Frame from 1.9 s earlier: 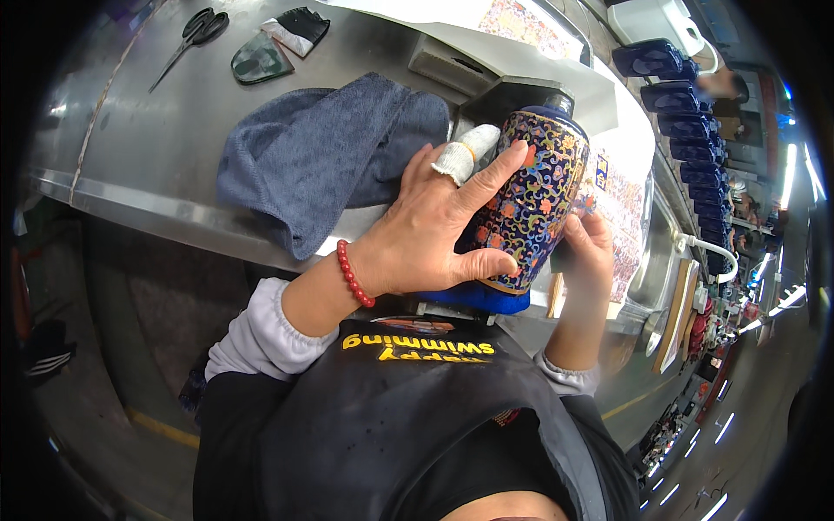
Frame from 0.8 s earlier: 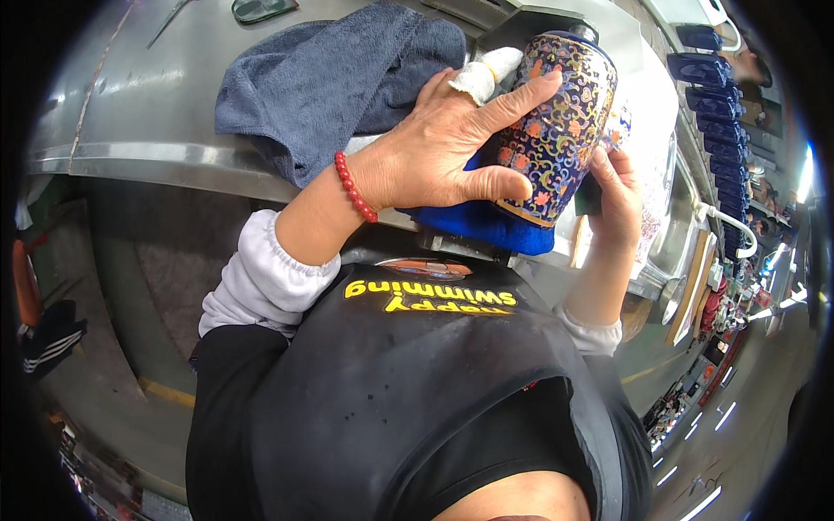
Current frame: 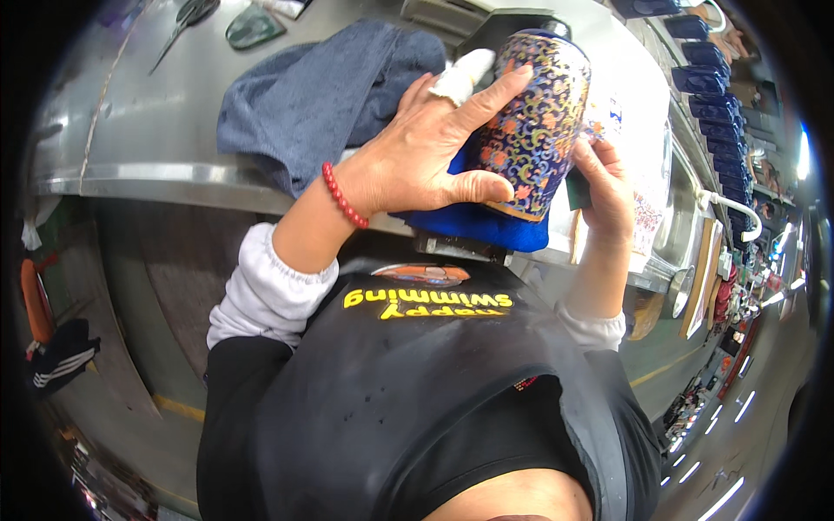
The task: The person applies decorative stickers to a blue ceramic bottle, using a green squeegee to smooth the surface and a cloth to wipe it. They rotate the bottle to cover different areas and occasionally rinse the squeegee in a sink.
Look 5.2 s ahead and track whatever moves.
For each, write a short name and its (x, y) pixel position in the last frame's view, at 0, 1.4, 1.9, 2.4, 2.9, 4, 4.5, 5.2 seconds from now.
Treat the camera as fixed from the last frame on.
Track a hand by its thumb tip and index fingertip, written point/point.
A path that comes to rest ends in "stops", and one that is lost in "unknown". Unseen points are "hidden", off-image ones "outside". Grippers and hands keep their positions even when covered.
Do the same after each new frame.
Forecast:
blue ceramic bottle with floral decal: (533, 124) (515, 126) (515, 121) (517, 122) (533, 122) stops
green squeegee: (579, 189) hidden hidden hidden hidden hidden hidden (576, 159)
left hand: (508, 190)/(520, 75) (532, 141)/(519, 45) (490, 220)/(530, 116) (493, 228)/(488, 90) (529, 150)/(521, 51) (494, 194)/(544, 67) (494, 198)/(525, 59) (504, 194)/(523, 47)
right hand: (575, 144)/(567, 130) (551, 95)/(540, 98) (554, 94)/(544, 97) (557, 102)/(551, 85) (547, 152)/(570, 103) (522, 219)/(564, 106) (520, 225)/(571, 103) (524, 218)/(575, 88)

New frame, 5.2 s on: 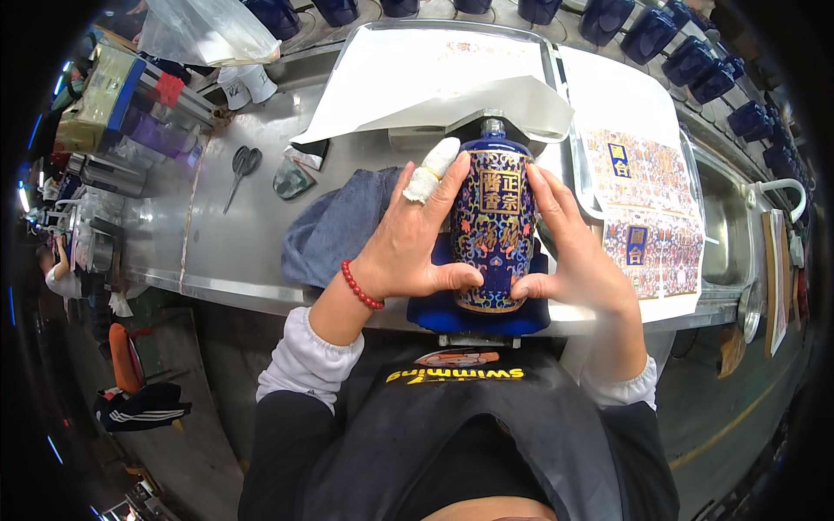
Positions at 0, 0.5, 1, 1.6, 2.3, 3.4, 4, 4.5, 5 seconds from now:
green squeegee: (545, 236) (526, 204) (502, 168) (586, 228) (532, 286) (539, 300) stops
right hand: (510, 303)/(527, 169) (510, 295)/(532, 164) (508, 157)/(502, 139) (581, 224)/(579, 185) (506, 307)/(528, 234) (535, 297)/(533, 272) (537, 289)/(534, 264) (534, 294)/(530, 268) (532, 295)/(528, 270)

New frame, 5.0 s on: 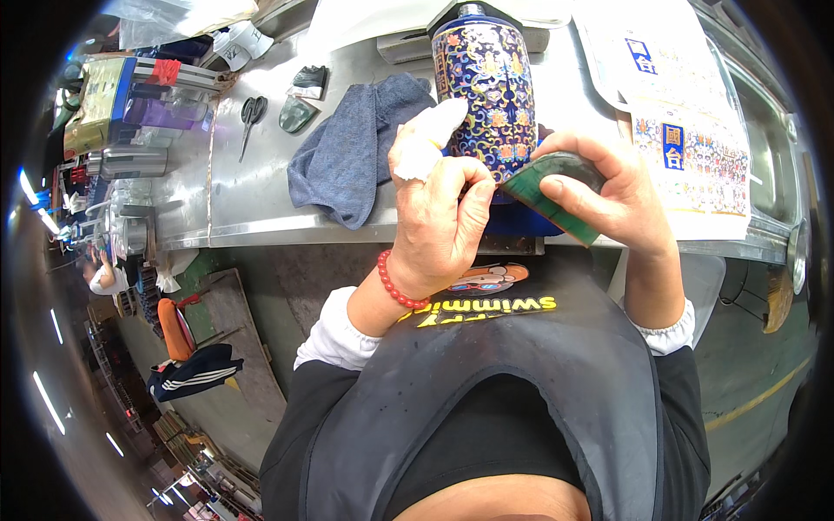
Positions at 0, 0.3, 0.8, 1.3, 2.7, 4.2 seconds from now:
green squeegee: (556, 191) (558, 191) (562, 195) (582, 189) (586, 166) hidden
left hand: (492, 181)/(483, 175) (493, 199)/(484, 183) (490, 183)/(481, 180) (511, 221)/(498, 197) (479, 210)/(502, 188) (524, 236)/(488, 124)
right hand: (546, 185)/(538, 158) (549, 184)/(542, 155) (550, 186)/(542, 160) (572, 174)/(567, 154) (582, 154)/(572, 121) (533, 190)/(525, 131)

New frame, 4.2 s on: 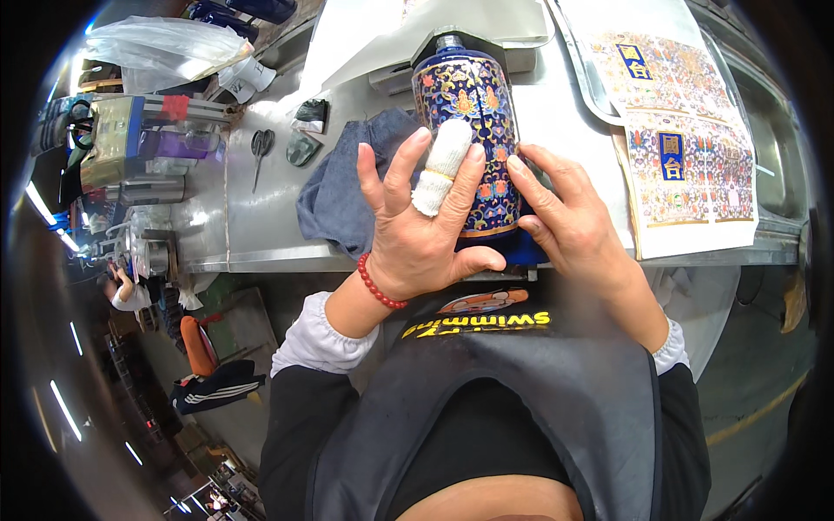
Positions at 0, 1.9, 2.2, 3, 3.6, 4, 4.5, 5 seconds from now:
left hand: (511, 266)/(473, 157) (517, 181)/(443, 76) (519, 180)/(443, 76) (521, 169)/(449, 73) (523, 190)/(427, 82) (534, 178)/(436, 74) (530, 170)/(447, 68) (528, 226)/(418, 108)
right hand: (523, 218)/(509, 162) (502, 134)/(490, 71) (503, 129)/(487, 73) (507, 134)/(489, 76) (499, 136)/(491, 73) stops

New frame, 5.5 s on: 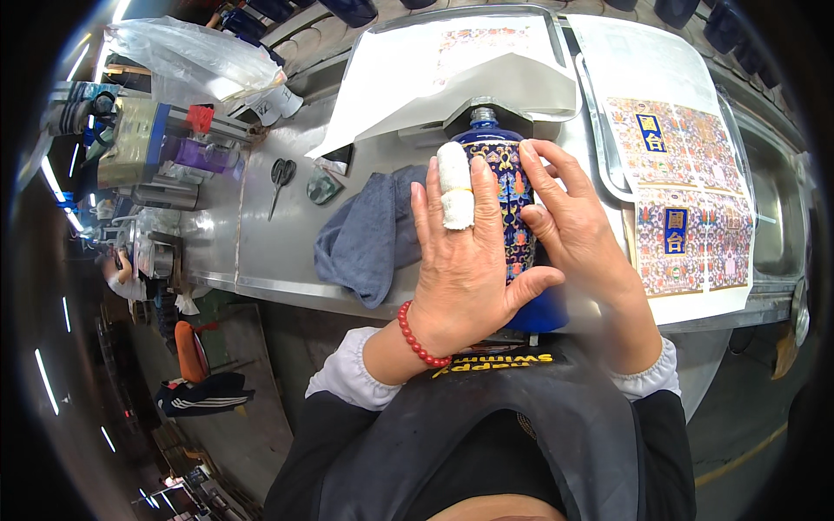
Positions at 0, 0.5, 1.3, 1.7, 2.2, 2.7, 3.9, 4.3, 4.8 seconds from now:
left hand: (561, 287)/(472, 163) (558, 264)/(468, 145) (552, 254)/(481, 142) (544, 274)/(467, 149) (557, 281)/(486, 156) unknown
right hand: (521, 211)/(519, 152) (519, 214)/(520, 152) (517, 214)/(519, 152) (518, 212)/(520, 150) (519, 216)/(522, 150) (520, 249)/(516, 189) (519, 276)/(515, 218) (521, 277)/(522, 214) (519, 275)/(525, 211)

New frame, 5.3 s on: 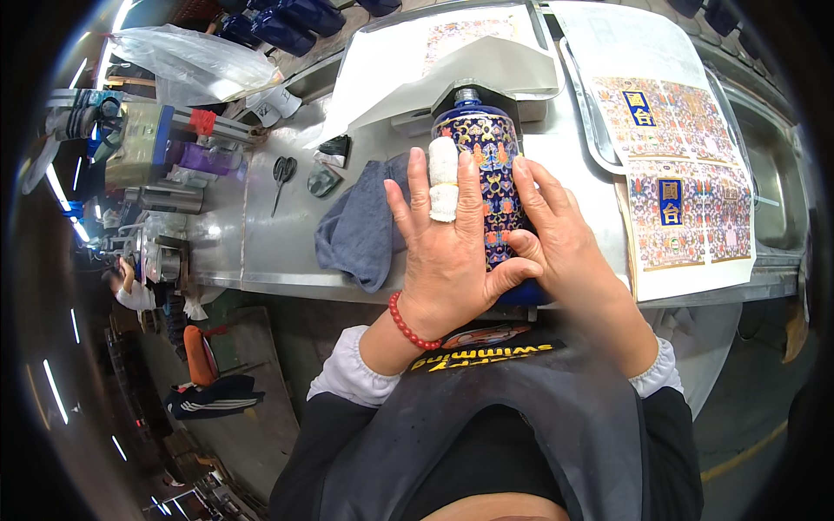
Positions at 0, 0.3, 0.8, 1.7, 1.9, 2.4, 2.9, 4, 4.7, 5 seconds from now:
green squeegee: hidden hidden hidden hidden hidden (536, 207) (565, 209) (551, 220) (537, 267) (545, 265)
left hand: (539, 275)/(463, 158) (542, 274)/(469, 153) (551, 259)/(499, 142) (556, 275)/(483, 160) (539, 298)/(479, 191) (536, 291)/(483, 188) (530, 289)/(518, 194) (482, 264)/(508, 250) (476, 281)/(484, 251) (482, 285)/(501, 264)
right hand: (502, 237)/(515, 164) (502, 237)/(514, 163) (503, 236)/(513, 160) (505, 250)/(514, 178) (503, 254)/(514, 179) (507, 256)/(504, 191) (549, 222)/(554, 180) (543, 215)/(545, 200) (535, 251)/(540, 237) (544, 249)/(541, 238)

